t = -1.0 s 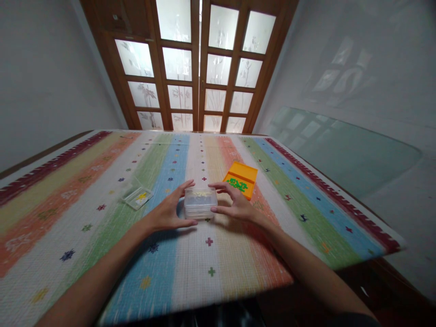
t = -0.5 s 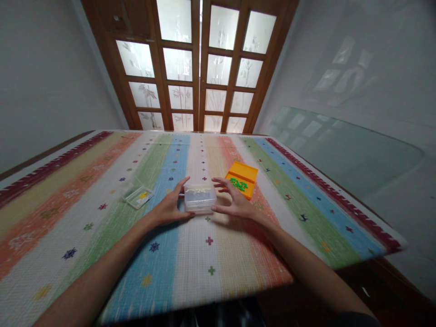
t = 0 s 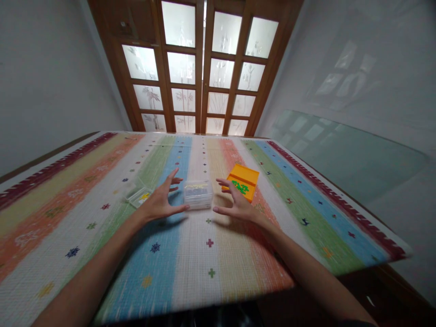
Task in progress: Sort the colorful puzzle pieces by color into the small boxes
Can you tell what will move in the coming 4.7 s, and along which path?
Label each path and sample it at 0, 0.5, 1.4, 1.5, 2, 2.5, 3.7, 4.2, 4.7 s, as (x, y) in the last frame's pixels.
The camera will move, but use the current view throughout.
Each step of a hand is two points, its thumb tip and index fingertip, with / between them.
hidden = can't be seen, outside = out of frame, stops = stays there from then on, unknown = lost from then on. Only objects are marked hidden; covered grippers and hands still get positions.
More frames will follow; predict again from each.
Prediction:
small clear box with yellow pieces: (139, 195) (138, 196) (179, 183) (195, 189) (207, 194) (208, 195) (209, 195) (199, 185) (197, 186)
left hand: (186, 206)/(180, 170) (144, 205)/(113, 176) (177, 197)/(166, 159) (189, 202)/(182, 161) (203, 208)/(194, 174) (203, 205)/(197, 191) (201, 205)/(202, 191) (193, 195)/(193, 177) (193, 193)/(193, 182)
right hand: (214, 211)/(216, 182) (215, 208)/(218, 179) (213, 205)/(217, 176) (213, 207)/(217, 174) (214, 209)/(219, 180) (220, 208)/(220, 191) (213, 208)/(212, 192) (207, 194)/(206, 177) (206, 192)/(202, 182)

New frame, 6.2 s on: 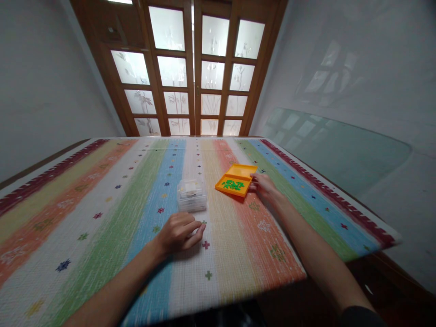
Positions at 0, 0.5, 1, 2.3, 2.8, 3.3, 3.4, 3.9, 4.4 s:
yellow hinged box with green pieces: (236, 182) (235, 178) (224, 196) (218, 198) (218, 198) (216, 204) (215, 205) (209, 201) (207, 198)
left hand: (201, 226)/(200, 234) (205, 224)/(206, 214) (207, 234)/(197, 185) (199, 240)/(194, 188) (198, 239)/(194, 188) (196, 239)/(194, 191) (196, 236)/(196, 191) (191, 229)/(187, 184) (191, 224)/(183, 180)
right hand: (248, 176)/(250, 175) (250, 168)/(247, 166) (238, 172)/(240, 181) (242, 174)/(229, 179) (244, 179)/(235, 189) (247, 192)/(236, 193) (248, 193)/(233, 190) (240, 183)/(224, 173) (224, 198)/(220, 184)

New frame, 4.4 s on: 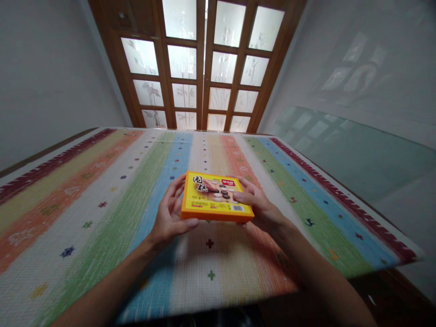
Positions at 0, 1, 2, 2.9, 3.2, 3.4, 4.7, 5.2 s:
large clear plastic box stack: (198, 193) (198, 193) (197, 196) (202, 192) (204, 194) (206, 195) stops
small clear box with yellow pieces: (197, 182) (197, 182) (196, 184) (200, 177) (202, 179) (204, 180) stops
yellow hinged box with green pieces: (217, 197) (244, 175) (232, 197) (214, 202) (207, 206) stops
left hand: (198, 223)/(189, 175) (188, 205)/(170, 162) (195, 209)/(190, 178) (200, 206)/(193, 176) (203, 207)/(195, 178) (204, 208)/(197, 179) (193, 220)/(193, 183) (194, 219)/(194, 187)
right hand: (233, 197)/(228, 182) (252, 175)/(255, 167) (238, 204)/(236, 179) (223, 216)/(221, 179) (216, 219)/(216, 179) (214, 220)/(215, 180) (218, 222)/(213, 182) (218, 219)/(213, 186)

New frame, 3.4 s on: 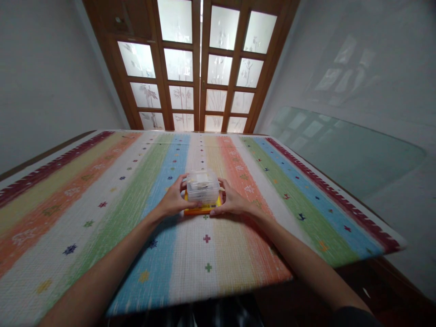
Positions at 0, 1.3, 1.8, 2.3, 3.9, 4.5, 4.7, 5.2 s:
large clear plastic box stack: (202, 193) (204, 196) (203, 195) (204, 194) (256, 169) stops
small clear box with yellow pieces: (201, 179) (203, 182) (203, 181) (204, 180) (259, 160) stops
yellow hinged box with green pieces: (204, 204) (204, 205) (203, 204) (203, 203) (252, 177) stops
left hand: (201, 205)/(194, 178) (191, 217)/(190, 182) (192, 216)/(192, 186) (189, 202)/(185, 192) (186, 201)/(178, 212) (186, 200)/(179, 209) (189, 197)/(187, 200) (191, 197)/(193, 188)
right hand: (211, 217)/(212, 179) (215, 218)/(210, 181) (215, 216)/(210, 185) (218, 215)/(212, 184) (257, 188)/(262, 175) (259, 191)/(265, 180) (260, 191)/(262, 188) (216, 199)/(216, 190)

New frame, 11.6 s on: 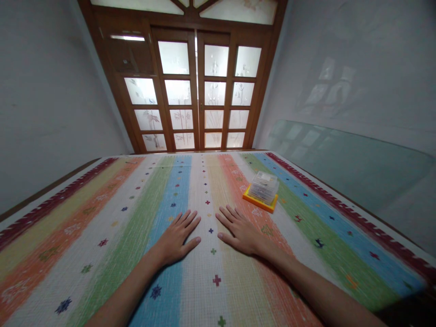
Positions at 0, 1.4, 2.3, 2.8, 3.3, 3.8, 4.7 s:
small clear box with yellow pieces: (266, 179) (266, 179) (266, 179) (266, 179) (264, 179) (227, 204) (192, 228)

